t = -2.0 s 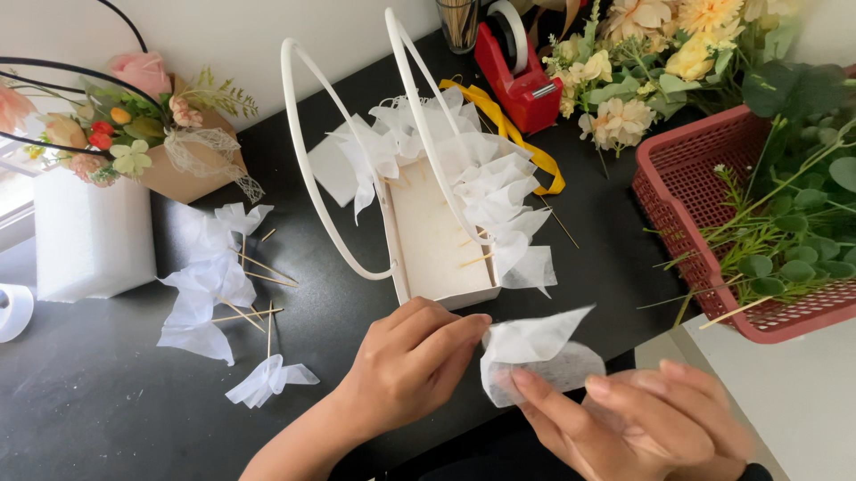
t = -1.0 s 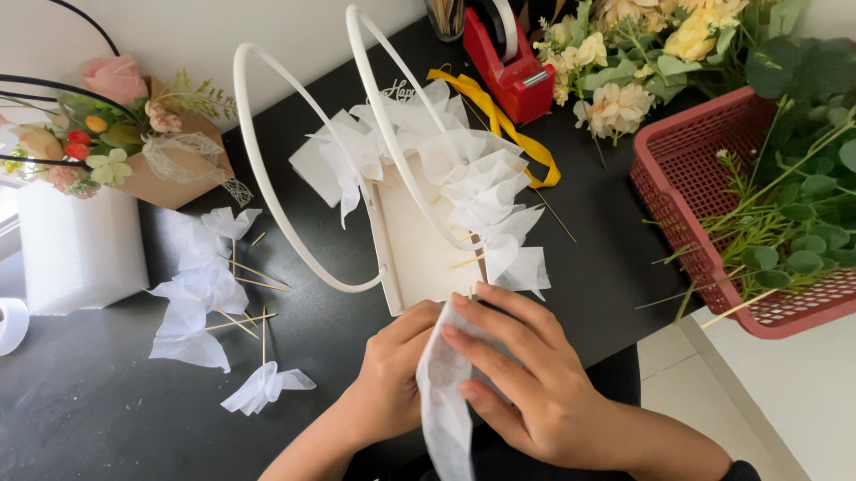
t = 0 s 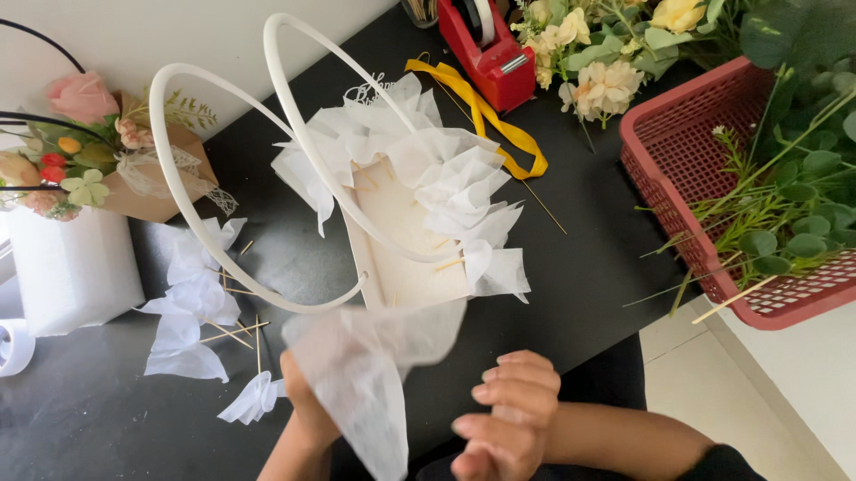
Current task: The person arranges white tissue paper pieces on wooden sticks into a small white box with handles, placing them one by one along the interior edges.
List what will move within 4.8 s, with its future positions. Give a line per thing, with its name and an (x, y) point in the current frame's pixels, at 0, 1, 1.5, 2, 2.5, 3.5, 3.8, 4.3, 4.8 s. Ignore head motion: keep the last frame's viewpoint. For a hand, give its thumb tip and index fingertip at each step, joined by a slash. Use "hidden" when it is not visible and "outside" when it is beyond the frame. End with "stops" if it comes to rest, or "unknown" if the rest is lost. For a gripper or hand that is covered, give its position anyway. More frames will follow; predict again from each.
white box with handles: (404, 240) (402, 219) (399, 222) (396, 222) (389, 215) (379, 219) (382, 220) (388, 216) (393, 213)
white tissue paper on stick: (372, 358) (454, 302) (463, 312) (471, 312) (463, 291) stops
left hand: (393, 373)/(386, 372) (435, 290)/(413, 307) (451, 298)/(458, 278) (446, 288)/(464, 277) (445, 282)/(456, 262) (435, 272)/(450, 273) (428, 273)/(447, 276) (420, 276)/(447, 275) (416, 281)/(430, 278)
right hand: (468, 475)/(463, 423) (472, 315)/(468, 306) (468, 312)/(468, 325) (465, 322)/(462, 334) (467, 287)/(459, 282) (456, 304)/(422, 296) (457, 302)/(422, 292) (443, 306)/(421, 285) (440, 348)/(425, 315)

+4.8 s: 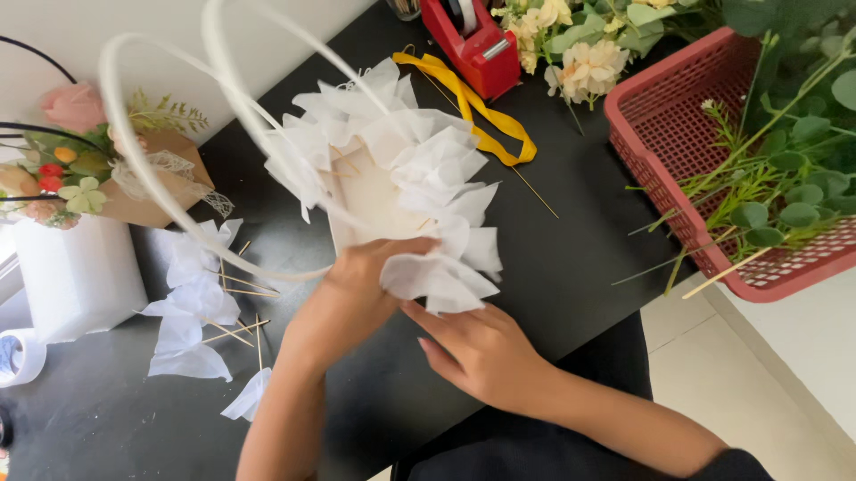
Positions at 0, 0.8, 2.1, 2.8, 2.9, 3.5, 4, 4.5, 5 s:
white box with handles: (374, 207) (366, 198) (387, 236) (397, 233) stops
white tissue paper on stick: (439, 281) (429, 271) (479, 229) (481, 237) (481, 239) (471, 241) (507, 222) (511, 217) (516, 226)
left hand: (397, 272)/(409, 269) (378, 267)/(406, 232) (446, 229)/(455, 234) (442, 215)/(460, 209) (440, 226)/(456, 221) (445, 214)/(472, 214) (467, 217)/(481, 212) (471, 214)/(479, 208) (471, 220)/(482, 218)
right hand: (425, 338)/(407, 306) (450, 317)/(467, 272) (427, 304)/(471, 208) (432, 300)/(480, 206) (432, 301)/(482, 206) (430, 306)/(483, 206) (424, 310)/(479, 205) stops

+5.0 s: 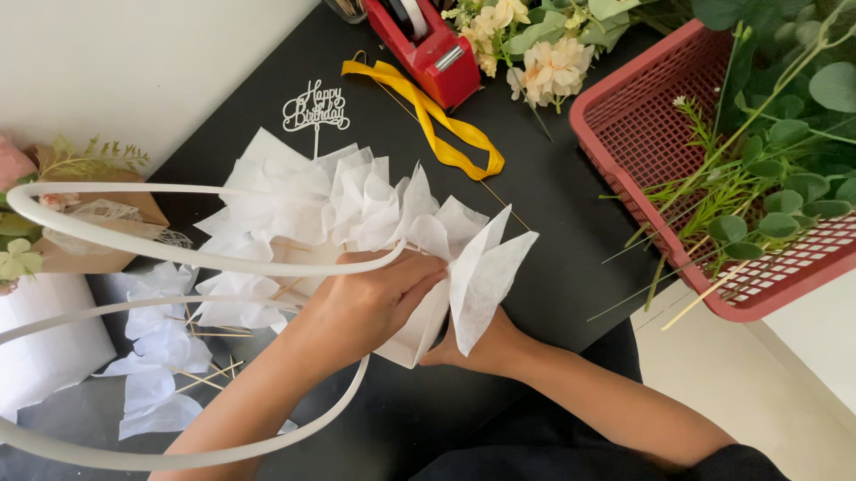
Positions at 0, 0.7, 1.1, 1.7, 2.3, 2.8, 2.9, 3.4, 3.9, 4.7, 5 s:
white tissue paper on stick: (484, 275) (475, 263) (456, 262) (448, 282) (456, 267) (459, 266) (457, 258) (450, 248) (449, 247) (444, 252) (429, 245)
left hand: (435, 272)/(447, 269) (432, 264)/(437, 262) (422, 269)/(430, 270) (389, 305)/(401, 287) (389, 261)/(419, 265) (402, 272)/(435, 271) (423, 275)/(434, 268) (430, 269)/(429, 217) (423, 289)/(430, 229) (365, 301)/(387, 263) (262, 371)/(284, 345)
right hand: (400, 363)/(454, 236) (404, 372)/(461, 237) (403, 374)/(462, 235) (453, 331)/(496, 282) (485, 272)/(479, 265) (499, 297)/(459, 292) (485, 270)/(463, 291) (439, 277)/(439, 224) (446, 311)/(454, 219) (448, 322)/(473, 213) (451, 348)/(501, 213)

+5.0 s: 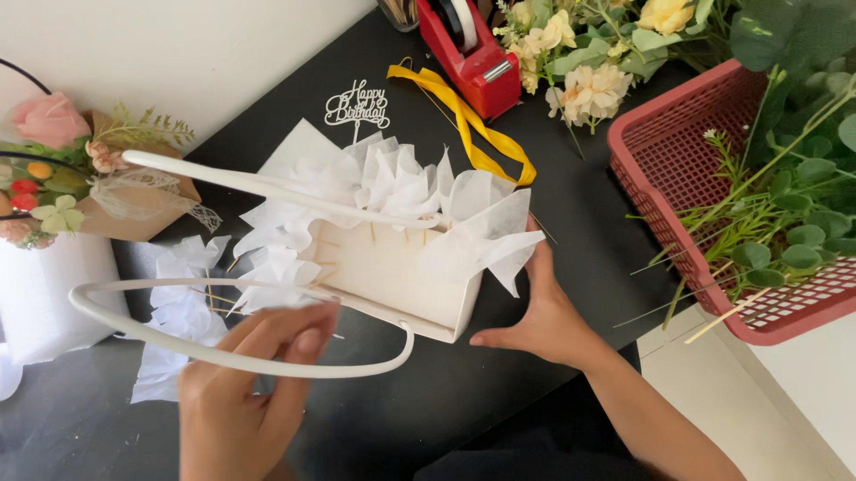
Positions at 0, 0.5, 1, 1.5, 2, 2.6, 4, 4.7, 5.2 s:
white box with handles: (393, 267) (383, 271) (385, 273) (383, 273) (356, 300) (356, 300) (388, 260) stops
white tissue paper on stick: hidden hidden (158, 304) (68, 279) (338, 428) (407, 468) (492, 225) (499, 236) (506, 229)
left hand: (315, 330)/(334, 310) (203, 356)/(205, 356) (203, 296)/(181, 316) (122, 319)/(114, 315) (302, 448)/(287, 445) (370, 475)/(379, 428) (455, 257)/(453, 267) (463, 265)/(448, 278) (473, 260)/(464, 268)
right hand: (475, 341)/(534, 218) (452, 327)/(478, 244) (450, 329)/(483, 241) (444, 333)/(482, 240) (517, 407)/(561, 342) outside (439, 323)/(443, 264) (439, 317)/(441, 270) (451, 315)/(445, 276)

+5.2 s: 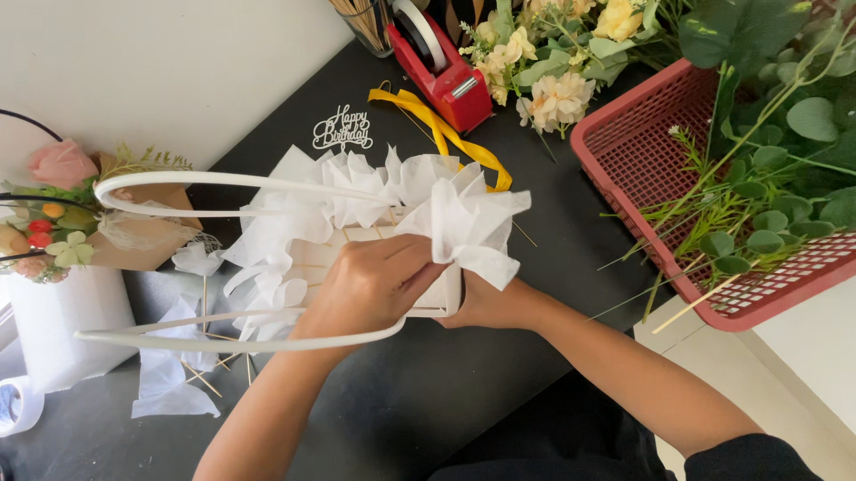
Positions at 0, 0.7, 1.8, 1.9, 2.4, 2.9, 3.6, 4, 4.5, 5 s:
white tissue paper on stick: (468, 230) (469, 230) (456, 235) (456, 236) (449, 238) (448, 239) (444, 244) (442, 247) (443, 243) (443, 256)
left hand: (439, 260)/(432, 269) (439, 264)/(428, 274) (423, 261)/(419, 272) (424, 262)/(418, 274) (410, 269)/(411, 265) (405, 234)/(428, 222) (405, 246)/(415, 219) (383, 239)/(404, 246) (450, 272)/(440, 205) (417, 257)/(428, 242)
right hand: (434, 318)/(426, 281) (432, 319)/(428, 271) (434, 323)/(439, 243) (431, 324)/(435, 244) (429, 336)/(455, 231) (464, 271)/(484, 224) (464, 273)/(463, 272) (469, 252)/(462, 249) (456, 248)/(465, 235) (453, 256)/(455, 256)

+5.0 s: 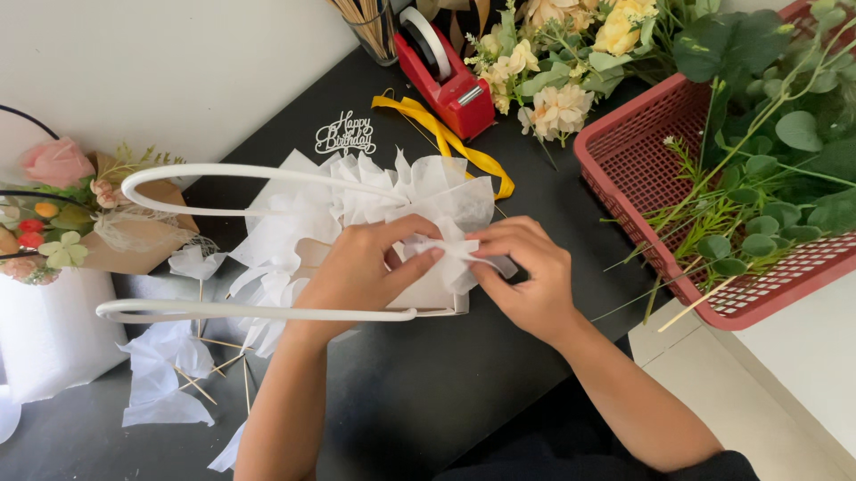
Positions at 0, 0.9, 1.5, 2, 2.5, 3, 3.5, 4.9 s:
white tissue paper on stick: (197, 261) (197, 261) (197, 261) (197, 261) (197, 261) (197, 261) (197, 261) (427, 461)
left hand: (432, 255)/(443, 240) (432, 253)/(436, 240) (435, 253)/(446, 238) (431, 242)/(429, 237) (420, 242)/(418, 234) (399, 244)/(395, 236) (201, 365)/(208, 364) (379, 459)/(372, 468)
right hand: (467, 255)/(470, 254) (478, 259)/(481, 265) (472, 258)/(476, 248) (482, 241)/(478, 242) (485, 239)/(481, 228) (494, 267)/(514, 215) (480, 328)/(503, 265) outside/(420, 474)

